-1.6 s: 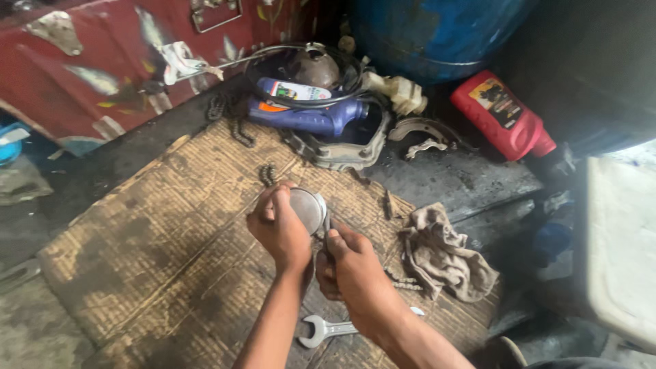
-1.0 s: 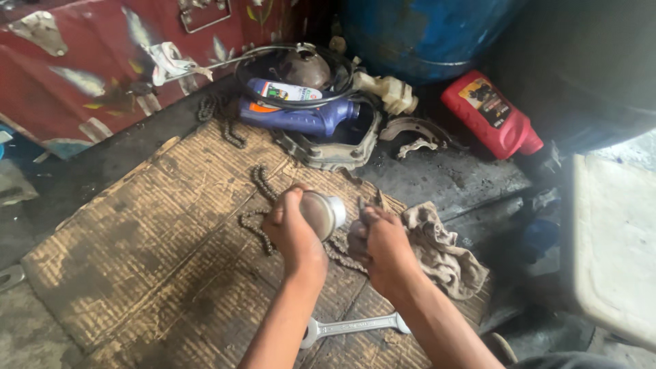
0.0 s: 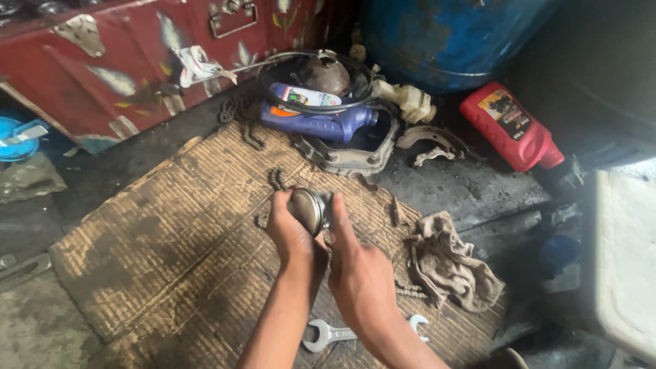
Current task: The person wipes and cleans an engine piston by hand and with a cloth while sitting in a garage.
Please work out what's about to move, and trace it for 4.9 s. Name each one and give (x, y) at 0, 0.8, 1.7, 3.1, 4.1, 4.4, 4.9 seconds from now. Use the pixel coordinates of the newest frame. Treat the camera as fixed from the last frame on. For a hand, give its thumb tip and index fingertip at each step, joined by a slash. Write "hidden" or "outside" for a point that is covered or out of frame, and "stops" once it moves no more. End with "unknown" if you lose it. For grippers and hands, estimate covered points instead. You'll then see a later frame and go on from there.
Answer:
silver engine piston: (310, 211) (310, 219) (317, 222) (313, 225) (305, 208) (318, 212) (325, 209)
small flat metal scraper: (329, 213) hidden hidden (332, 220) (352, 199) (393, 186) (360, 210)
left hand: (285, 190)/(294, 190) (286, 197)/(299, 213) (298, 198)/(303, 214) (292, 202)/(299, 206) (279, 185)/(292, 185) (295, 185)/(307, 185) (302, 183)/(317, 180)
right hand: (336, 249)/(347, 193) (330, 253)/(340, 200) (335, 251)/(348, 203) (345, 237)/(337, 204) (361, 246)/(344, 208) (354, 204)/(363, 178) (368, 205)/(366, 193)

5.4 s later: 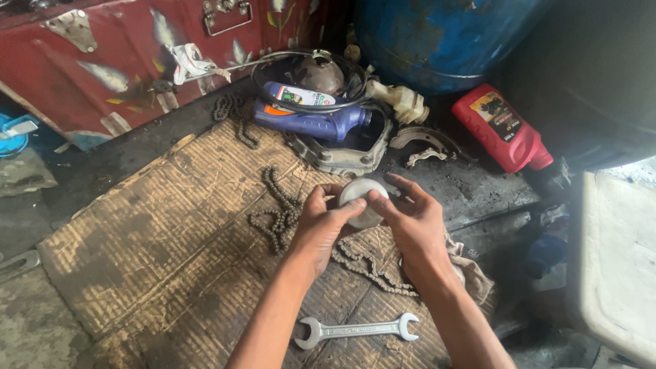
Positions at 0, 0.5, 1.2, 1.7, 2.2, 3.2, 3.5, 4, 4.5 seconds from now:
silver engine piston: (363, 203) (343, 200) (301, 215) (313, 222) (308, 222) (321, 234) (293, 223) (310, 224) (308, 223)
small flat metal scraper: (370, 199) (386, 191) (353, 197) (332, 210) (326, 213) (339, 215) (315, 227) (332, 218) (329, 218)
left hand: (362, 203)/(348, 192) (335, 185)/(343, 182) (275, 195)/(295, 197) (283, 204)/(307, 205) (283, 199)/(295, 205) (288, 210)/(308, 218) (259, 202)/(278, 210) (275, 201)/(293, 209) (276, 201)/(294, 209)
right hand: (374, 196)/(385, 177) (404, 184)/(404, 160) (360, 211)/(352, 183) (340, 219)/(346, 201) (328, 228)/(332, 207) (337, 224)/(342, 208) (317, 239)/(322, 217) (334, 229)/(339, 210) (328, 232)/(334, 212)

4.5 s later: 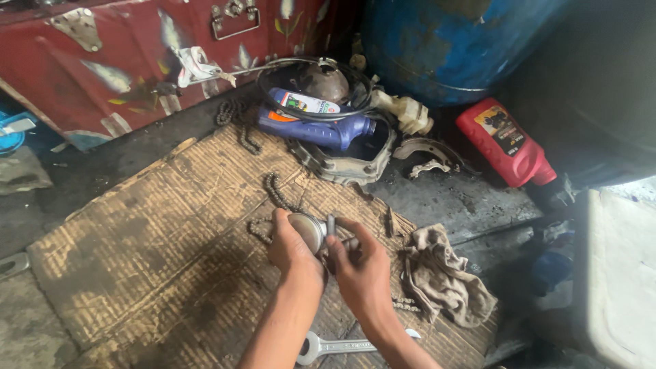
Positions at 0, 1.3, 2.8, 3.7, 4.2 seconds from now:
silver engine piston: (309, 232) (316, 229) (322, 230) (346, 216) (320, 222)
small flat metal scraper: (331, 228) (334, 222) (349, 214) (373, 202) (365, 203)
left hand: (278, 209)/(295, 218) (290, 201)/(305, 214) (288, 206)/(306, 209) (307, 191)/(348, 196) (295, 197)/(314, 198)
right hand: (329, 242)/(335, 222) (337, 235)/(341, 213) (349, 233)/(355, 214) (375, 212)/(370, 201) (367, 212)/(362, 198)

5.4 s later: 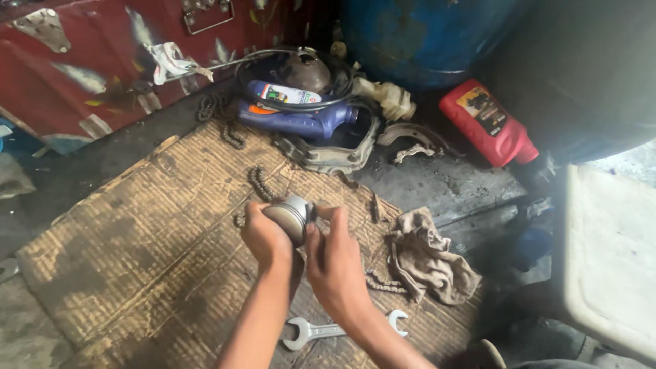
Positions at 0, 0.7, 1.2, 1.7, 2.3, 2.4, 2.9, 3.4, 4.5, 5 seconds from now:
silver engine piston: (289, 218) (285, 222) (296, 224) (289, 221) (290, 220) (305, 226) (284, 215) (294, 218) (304, 231) (271, 222)
small flat metal scraper: (312, 215) (305, 217) (319, 214) (309, 219) (311, 223) (328, 208) (310, 214) (318, 209) (310, 199) (285, 209)
left hand: (259, 204)/(280, 203) (255, 210)/(278, 208) (260, 208)/(281, 212) (255, 208)/(278, 208) (256, 209)/(280, 208) (272, 204)/(295, 207) (253, 204)/(271, 198) (259, 202)/(282, 197) (283, 194)/(298, 201) (254, 195)/(270, 196)
right hand: (318, 224)/(328, 210) (315, 225)/(321, 214) (316, 225)/(324, 217) (315, 224)/(320, 216) (316, 226)/(323, 219) (327, 219)/(332, 213) (319, 221)/(322, 213) (318, 221)/(323, 210) (316, 212)/(309, 191) (298, 227)/(292, 208)

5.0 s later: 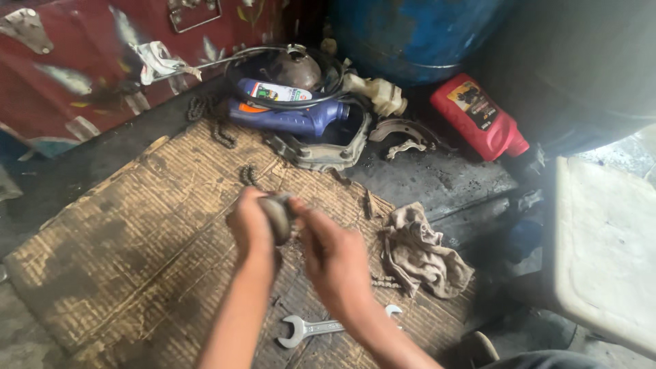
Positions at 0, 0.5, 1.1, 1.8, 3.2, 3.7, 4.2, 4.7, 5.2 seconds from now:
silver engine piston: (276, 217) (290, 228) (278, 217) (295, 218) (280, 222) (281, 226) (284, 222) (280, 211) (304, 220)
small flat metal scraper: (289, 204) (299, 207) (294, 210) (317, 215) (295, 212) (293, 212) (297, 209) (308, 225) (314, 199)
left hand: (259, 191)/(275, 192) (274, 199)/(288, 207) (253, 192)/(275, 198) (257, 198)/(279, 204) (249, 198)/(267, 204) (249, 204)/(272, 201) (253, 196)/(276, 198) (252, 190)/(267, 186) (278, 200)/(291, 195)
right hand: (302, 221)/(297, 202) (314, 216)/(306, 200) (306, 224)/(305, 205) (320, 220)/(327, 201) (306, 219)/(297, 201) (306, 224)/(299, 207) (312, 223)/(303, 207) (305, 242)/(308, 218) (319, 218)/(316, 186)

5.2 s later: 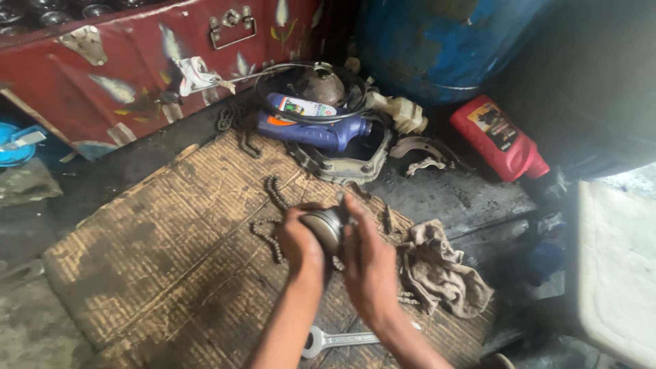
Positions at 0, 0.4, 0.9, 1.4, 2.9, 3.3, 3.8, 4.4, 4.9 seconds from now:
silver engine piston: (324, 229) (323, 230) (356, 236) (322, 231) (318, 228) (314, 230) (314, 230) (308, 228) (307, 225)
small flat metal scraper: (342, 208) (345, 203) (393, 214) (335, 203) (335, 207) (339, 209) (343, 211) (384, 199) (328, 214)
left hand: (300, 207)/(313, 203) (297, 214)/(312, 210) (332, 210)/(347, 208) (302, 203)/(317, 203) (292, 208)/(307, 206) stops
right hand: (346, 226)/(345, 196) (349, 219)/(345, 191) (404, 200)/(400, 188) (352, 229)/(347, 197) (352, 231)/(340, 204) (346, 228)/(344, 206) (346, 227)/(342, 198) (376, 213)/(380, 191) (341, 231)/(333, 205)

